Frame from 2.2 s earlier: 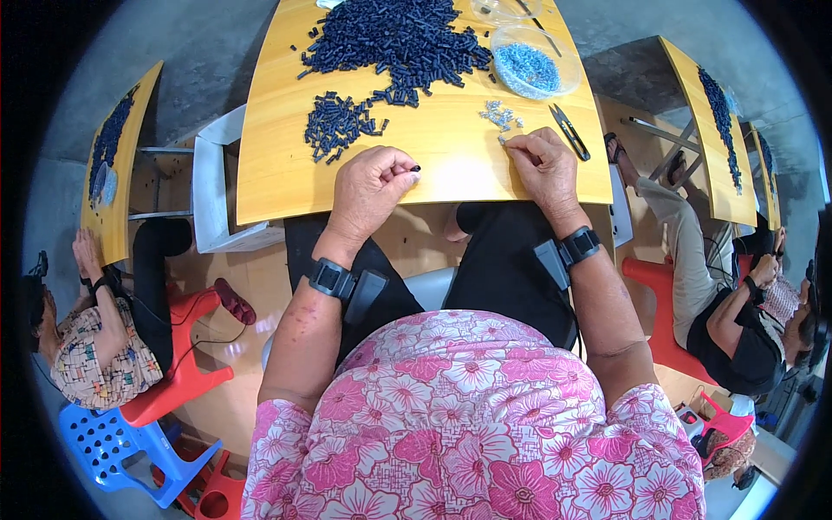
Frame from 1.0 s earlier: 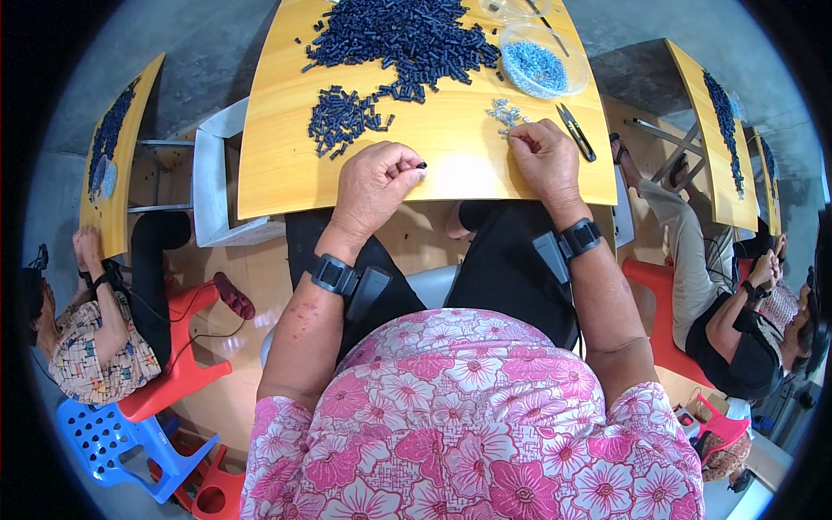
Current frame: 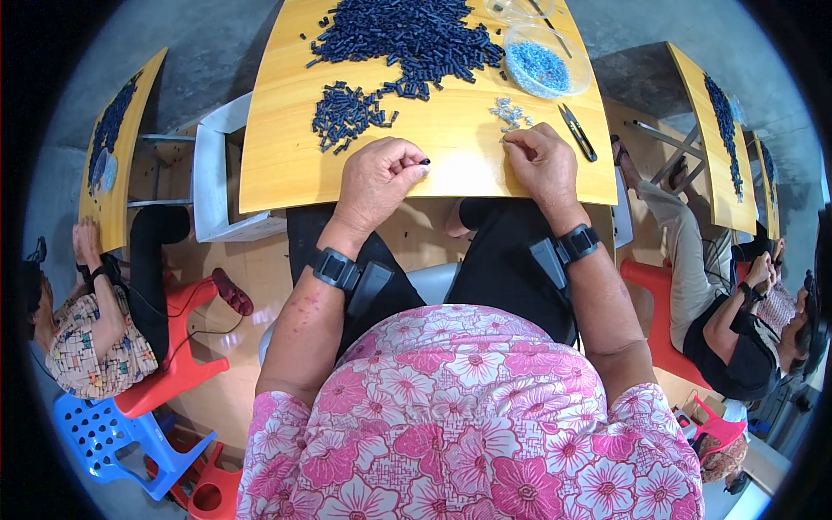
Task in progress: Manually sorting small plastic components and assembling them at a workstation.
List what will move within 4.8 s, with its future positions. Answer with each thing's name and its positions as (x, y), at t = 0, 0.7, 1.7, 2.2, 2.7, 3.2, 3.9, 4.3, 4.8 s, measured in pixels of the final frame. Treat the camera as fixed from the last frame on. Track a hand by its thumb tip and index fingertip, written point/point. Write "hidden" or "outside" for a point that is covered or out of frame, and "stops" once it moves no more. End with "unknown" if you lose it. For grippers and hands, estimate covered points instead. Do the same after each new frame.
tiny pale blue insert: (503, 140) hidden (433, 153) hidden hidden hidden hidden hidden hidden
dark blue plastic cap: hidden hidden hidden hidden (396, 116) (413, 120) hidden hidden hidden
right hand: (511, 148)/(510, 143) (507, 144)/(508, 141) (446, 165)/(441, 149) (444, 165)/(434, 157) (415, 125)/(404, 111) (420, 125)/(417, 119) (440, 155)/(433, 144) (443, 158)/(438, 141) (433, 161)/(430, 143)

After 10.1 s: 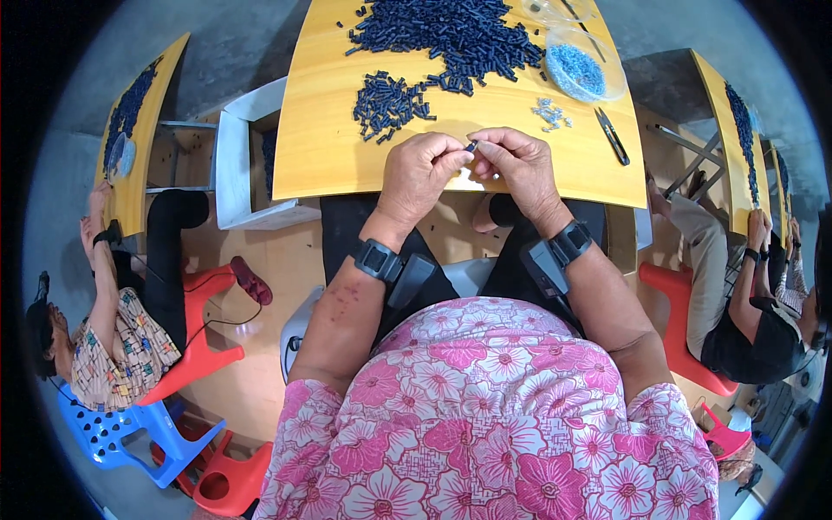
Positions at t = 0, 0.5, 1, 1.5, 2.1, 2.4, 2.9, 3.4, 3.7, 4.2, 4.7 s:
dark blue plastic tube: (471, 147) (471, 148) (476, 149) (475, 150) (476, 151) (475, 151) (475, 149) (472, 146) (471, 155) (467, 171) (467, 184)
left hand: (468, 157)/(459, 154) (465, 160)/(458, 157) (466, 161)/(463, 155) (469, 162)/(461, 157) (470, 162)/(462, 159) (471, 162)/(464, 159) (471, 160)/(465, 157) (466, 159)/(462, 153) (466, 167)/(464, 163) (466, 186)/(460, 185) (465, 199)/(457, 198)
right hand: (480, 146)/(470, 141) (480, 150)/(470, 141) (482, 149)/(473, 143) (482, 151)/(473, 143) (482, 148)/(473, 145) (482, 147)/(474, 145) (482, 147)/(473, 142) (488, 134)/(476, 153) (478, 149)/(469, 173) (474, 162)/(467, 191) (471, 174)/(463, 200)

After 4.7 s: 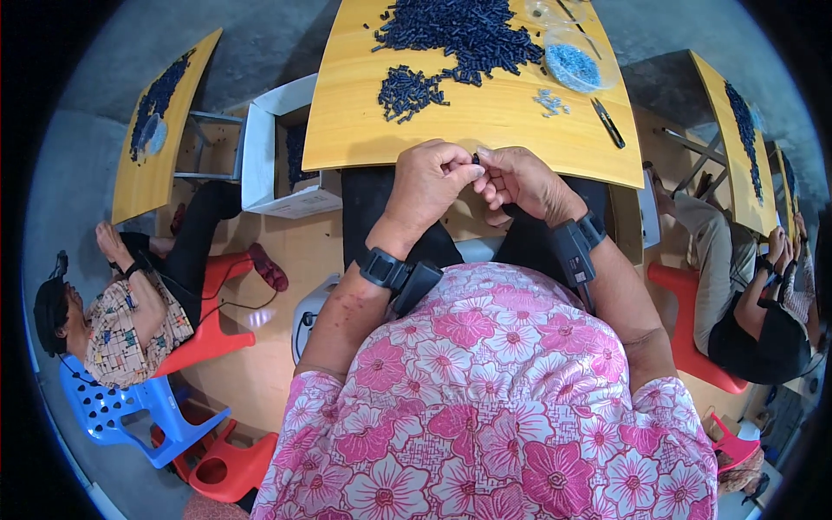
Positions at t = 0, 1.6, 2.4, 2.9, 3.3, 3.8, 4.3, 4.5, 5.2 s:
dark blue plastic tube: (476, 159) (483, 182) (487, 182) (494, 173) (498, 185) (491, 182) (616, 181) (628, 208) hidden
left hand: (474, 171)/(467, 171) (501, 199)/(496, 165) (500, 197)/(500, 161) (483, 182)/(496, 164) (485, 179)/(496, 167) (480, 179)/(486, 175) (459, 195)/(465, 178) (444, 206)/(451, 194) (443, 213)/(450, 203)
right hand: (479, 149)/(473, 173) (485, 194)/(480, 173) (488, 198)/(483, 172) (489, 187)/(485, 176) (500, 171)/(499, 197) (502, 169)/(486, 189) (614, 187)/(607, 190) (626, 213)/(625, 212) (519, 161)/(518, 159)

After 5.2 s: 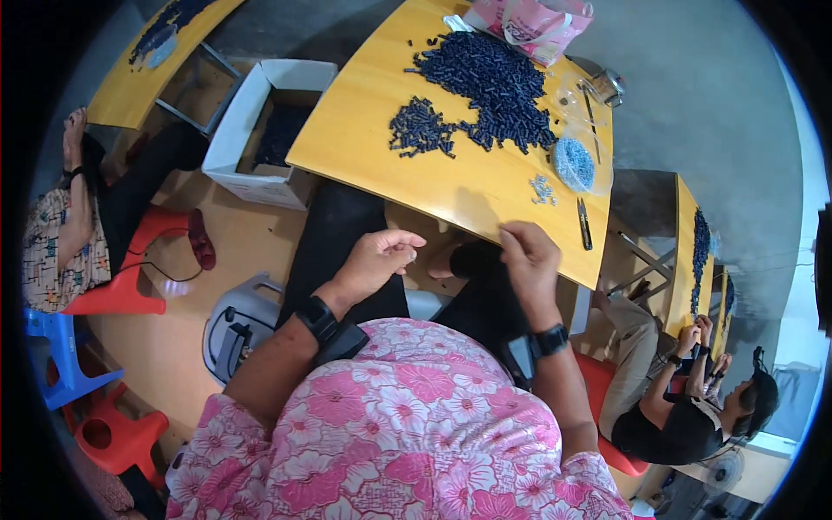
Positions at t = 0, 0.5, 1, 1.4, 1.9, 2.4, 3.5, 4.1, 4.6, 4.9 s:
dark blue plastic tube: hidden hidden hidden hidden (489, 157) (486, 169) (470, 187) (466, 191) (473, 187) (462, 190)
left hand: (414, 253)/(421, 246) (426, 248)/(435, 241) (424, 235)/(432, 235) (459, 215)/(464, 215) (459, 211)/(463, 206) (457, 196)/(462, 178) (460, 186)/(462, 189) (459, 193)/(460, 195) (464, 192)/(465, 191) (456, 195)/(456, 194)
right hand: (504, 233)/(504, 231) (476, 170)/(477, 157) (499, 171)/(503, 163) (496, 160)/(501, 162) (491, 162)/(498, 162) (490, 176)/(496, 173) (470, 194)/(472, 187) (469, 196)/(470, 187) (476, 196)/(475, 187) (469, 196)/(466, 186)

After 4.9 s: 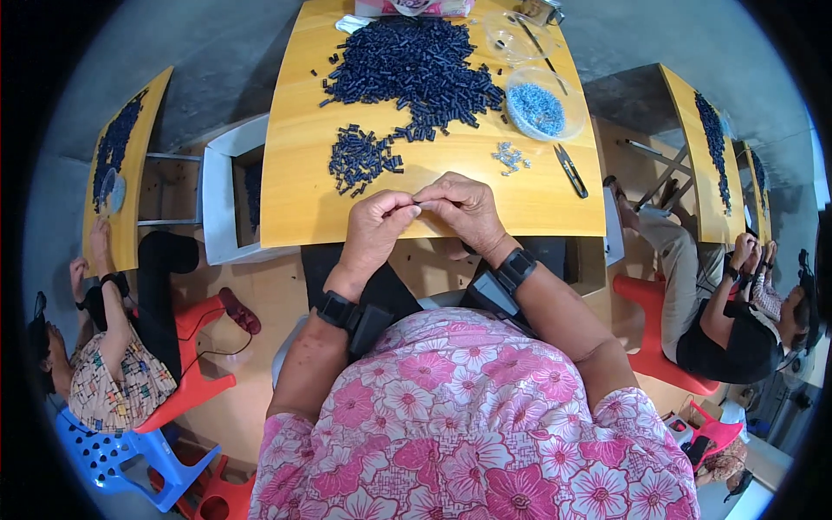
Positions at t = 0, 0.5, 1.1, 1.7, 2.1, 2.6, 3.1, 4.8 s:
tiny pale blue insert: hidden hidden hidden (500, 183) (492, 176) (514, 171) (435, 201) hidden
right hand: (425, 207)/(417, 199) (514, 186)/(515, 180) (516, 182)/(513, 175) (511, 183)/(510, 180) (494, 179)/(492, 178) (517, 176)/(514, 176) (442, 231)/(433, 197) (447, 237)/(426, 198)

